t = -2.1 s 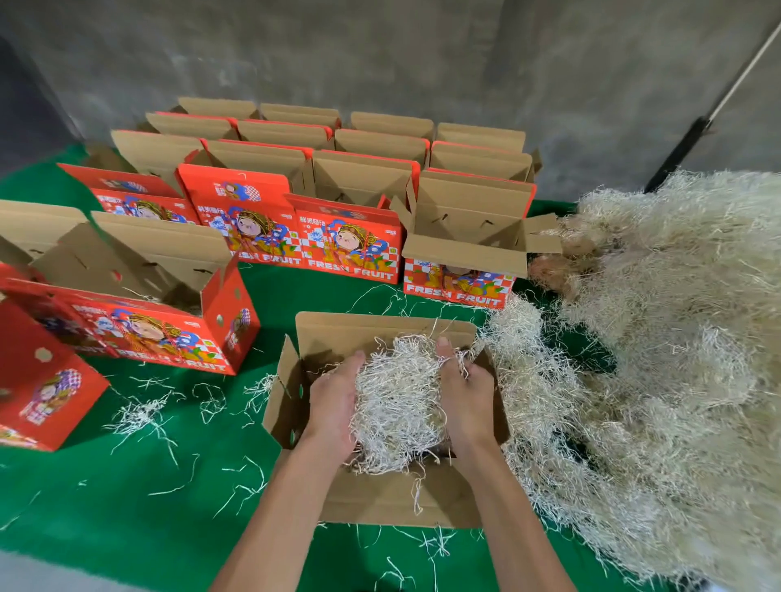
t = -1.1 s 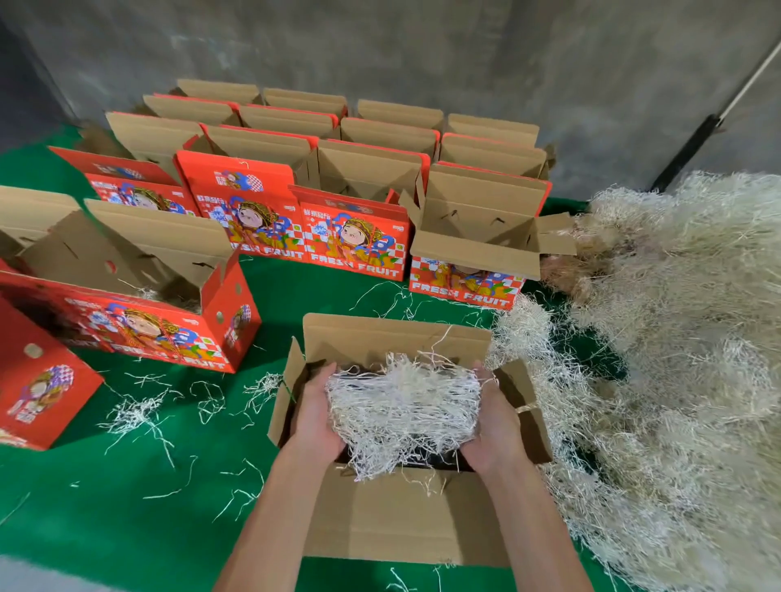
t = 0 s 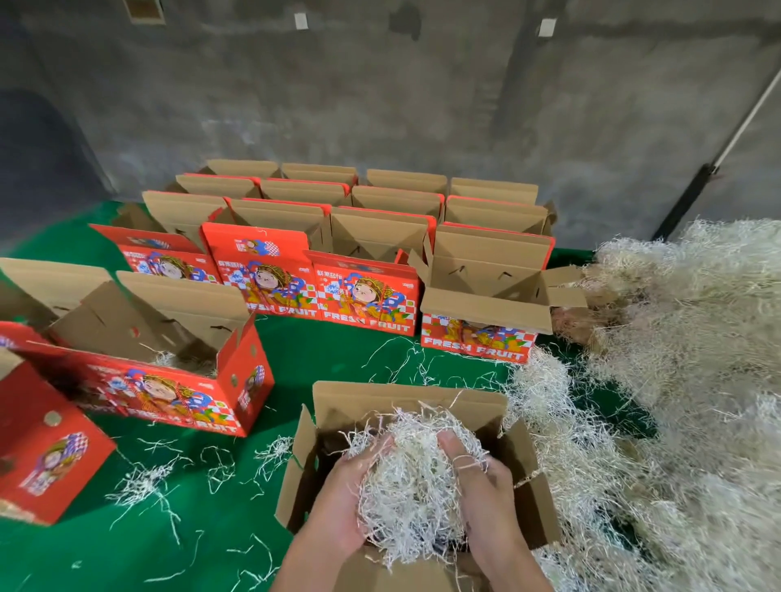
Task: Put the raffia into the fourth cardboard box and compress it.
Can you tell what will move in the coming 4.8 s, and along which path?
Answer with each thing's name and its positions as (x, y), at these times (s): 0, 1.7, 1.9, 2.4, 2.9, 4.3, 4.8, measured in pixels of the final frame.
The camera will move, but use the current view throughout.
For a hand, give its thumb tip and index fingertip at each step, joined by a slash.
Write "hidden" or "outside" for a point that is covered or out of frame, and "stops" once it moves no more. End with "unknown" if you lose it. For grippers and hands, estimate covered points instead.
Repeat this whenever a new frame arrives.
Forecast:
bunch of white raffia: (411, 486) (446, 463) (438, 460) (419, 449) (416, 455) (412, 469) (414, 468)
left hand: (395, 443)/(383, 443) (421, 478)/(390, 447) (408, 471)/(390, 441) (409, 477)/(367, 419) (358, 438)/(335, 429) (301, 427)/(307, 442) (310, 411)/(323, 420)
right hand: (445, 435)/(448, 446) (498, 436)/(488, 427) (478, 448)/(475, 457) (444, 451)/(448, 443) (477, 465)/(474, 467) (523, 444)/(513, 444) (539, 433)/(516, 405)

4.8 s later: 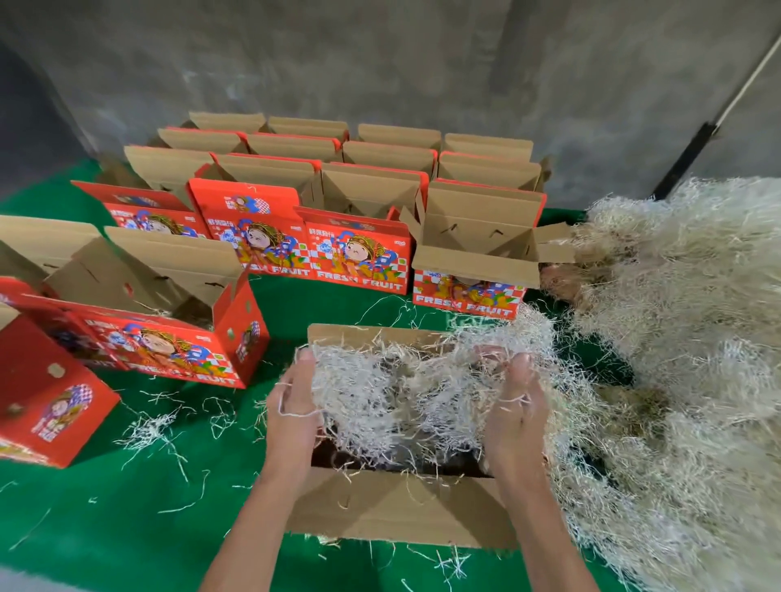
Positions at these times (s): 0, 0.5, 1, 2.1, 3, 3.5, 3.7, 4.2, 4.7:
bunch of white raffia: (403, 403) (364, 387) (397, 406) (415, 361) (413, 415) (401, 425) (398, 429) (401, 405) (414, 410)
left hand: (305, 353)/(317, 365) (337, 380)/(341, 371) (347, 360)/(363, 367) (389, 402)/(406, 380) (393, 365)/(376, 375) (377, 359)/(364, 387) (382, 362)/(391, 374) (368, 332)/(368, 332) (386, 339)/(380, 361)
right hand: (518, 366)/(498, 347) (412, 409)/(387, 388) (462, 356)/(421, 359) (423, 366)/(437, 351) (430, 361)/(423, 388) (443, 353)/(439, 402) (438, 353)/(438, 395) (456, 347)/(447, 398) (462, 341)/(455, 385)

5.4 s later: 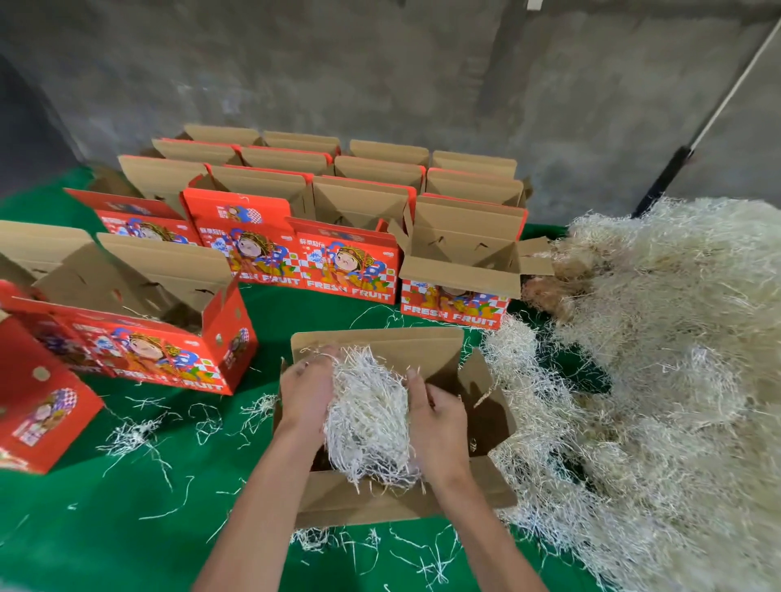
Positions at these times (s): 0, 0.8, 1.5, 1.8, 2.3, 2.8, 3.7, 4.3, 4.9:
bunch of white raffia: (370, 417) (381, 439) (385, 433) (387, 433) (384, 433) (390, 432) (396, 404) (404, 409) (395, 423)
left hand: (334, 351)/(339, 348) (343, 388)/(347, 389) (375, 382)/(344, 384) (365, 375)/(341, 379) (366, 392)/(332, 383) (371, 410)/(342, 402) (378, 421)/(353, 374) (346, 414)/(359, 386) (344, 393)/(343, 384)
right hand: (413, 372)/(412, 417) (408, 393)/(406, 407) (409, 404)/(426, 403) (435, 390)/(426, 416) (421, 402)/(424, 414) (427, 411)/(447, 398) (397, 429)/(416, 412) (450, 400)/(452, 407) (437, 406)/(443, 423)

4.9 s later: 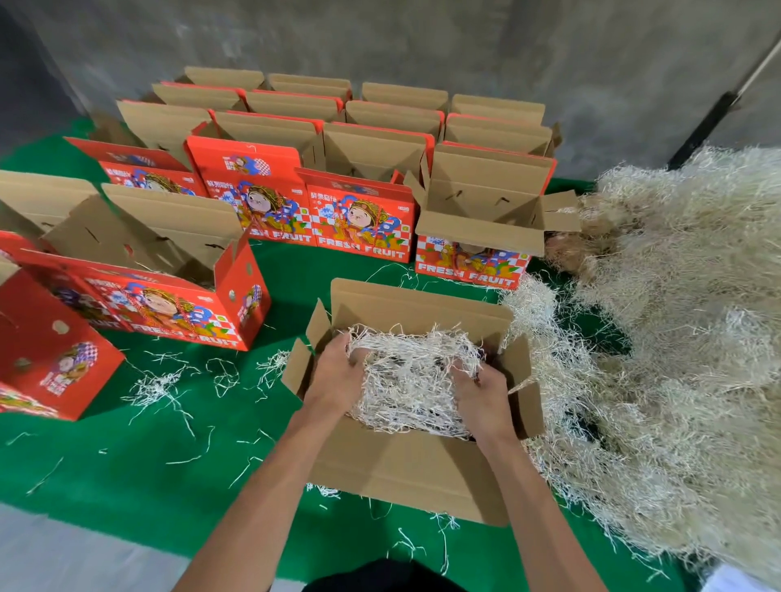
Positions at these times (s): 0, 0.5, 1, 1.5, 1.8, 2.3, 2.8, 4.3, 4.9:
bunch of white raffia: (411, 381) (410, 386) (408, 409) (401, 411) (404, 409) (392, 407) (407, 411) (400, 407) (401, 423)
left hand: (360, 351)/(358, 342) (364, 360)/(360, 344) (386, 391)/(386, 393) (356, 408)/(360, 402) (359, 405)/(365, 399) (345, 410)/(347, 405) (348, 404)/(349, 398) (360, 417)/(357, 417) (366, 406)/(376, 391)
right hand: (454, 365)/(461, 382) (439, 377)/(460, 394) (431, 384)/(425, 388) (428, 432)/(430, 406) (456, 406)/(458, 407) (408, 429)/(407, 426) (463, 433)/(463, 428) (416, 443)/(417, 438) (414, 429)/(409, 422)

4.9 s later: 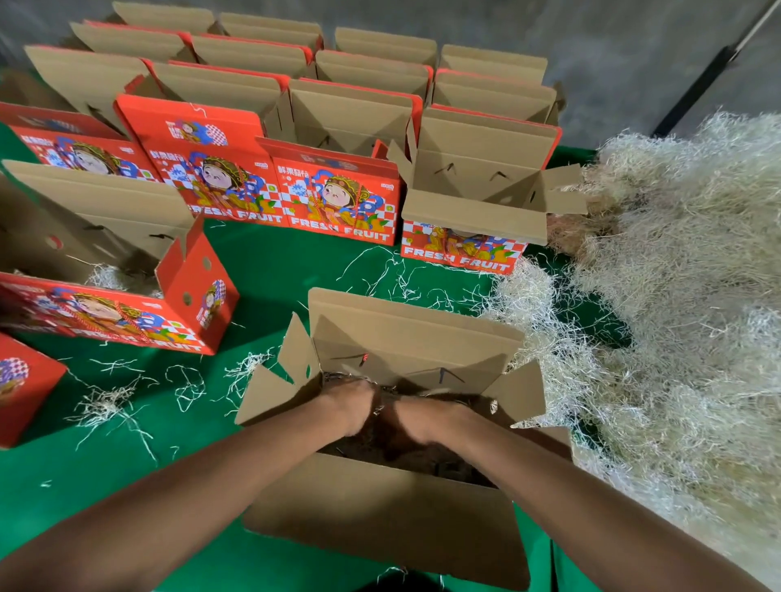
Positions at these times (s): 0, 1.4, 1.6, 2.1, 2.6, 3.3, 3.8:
bunch of white raffia: (390, 437) (390, 433) (392, 429) (394, 426) (393, 430) (424, 441) (398, 443)
red cardboard fruit box: (403, 437) (403, 437) (403, 437) (403, 437) (403, 437) (403, 437) (390, 427)
left hand: (351, 419)/(362, 399) (343, 430)/(357, 388) (332, 422)/(348, 385) (353, 436)/(344, 436) (345, 433)/(339, 428) (433, 374)/(430, 372) (405, 349)/(423, 314)
right hand: (404, 444)/(398, 434) (415, 422)/(420, 418) (446, 423)/(444, 414) (449, 441)/(447, 443) (439, 442)/(441, 443) (473, 375)/(471, 375) (487, 389)/(501, 393)

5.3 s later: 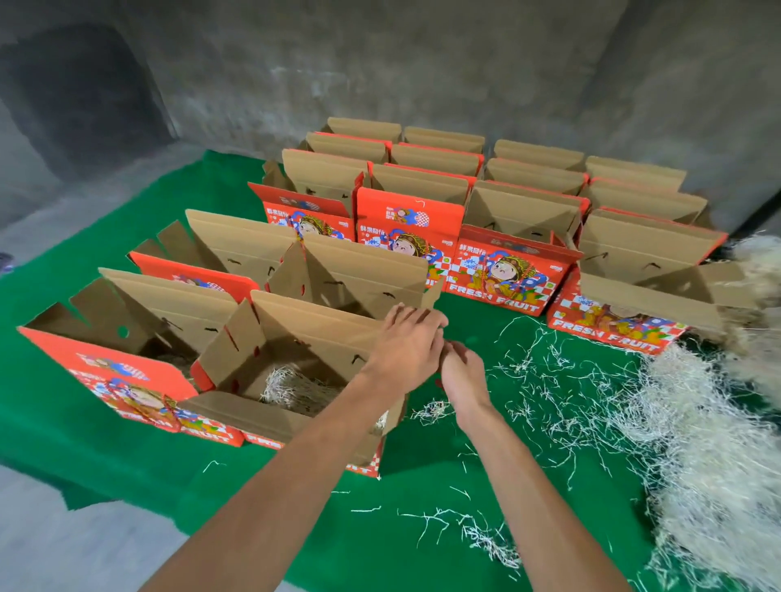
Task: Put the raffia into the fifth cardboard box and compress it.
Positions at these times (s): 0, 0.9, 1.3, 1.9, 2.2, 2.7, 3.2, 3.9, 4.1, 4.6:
bunch of white raffia: (305, 393) hidden hidden hidden (328, 398) (328, 398) (328, 398) (328, 398) hidden hidden
red cardboard fruit box: (635, 287) (641, 276) (629, 277) (628, 326) (616, 351) (608, 375) (572, 380) (561, 441) (558, 441) (565, 465)
left hand: (436, 328)/(443, 321) (620, 314)/(631, 282) (617, 308)/(624, 278) (624, 342)/(647, 328) (596, 373)/(597, 379) (649, 348)/(627, 351) (611, 350)/(630, 313) (642, 371)/(622, 362) (652, 376)/(621, 363) (667, 395)/(599, 383)
right hand: (441, 347)/(428, 345) (636, 318)/(647, 283) (641, 314)/(649, 283) (674, 347)/(654, 329) (656, 386)/(638, 385) (641, 408)/(631, 408) (616, 410)/(612, 417) (719, 386)/(710, 394) (705, 418)/(715, 397) (666, 442)/(680, 407)

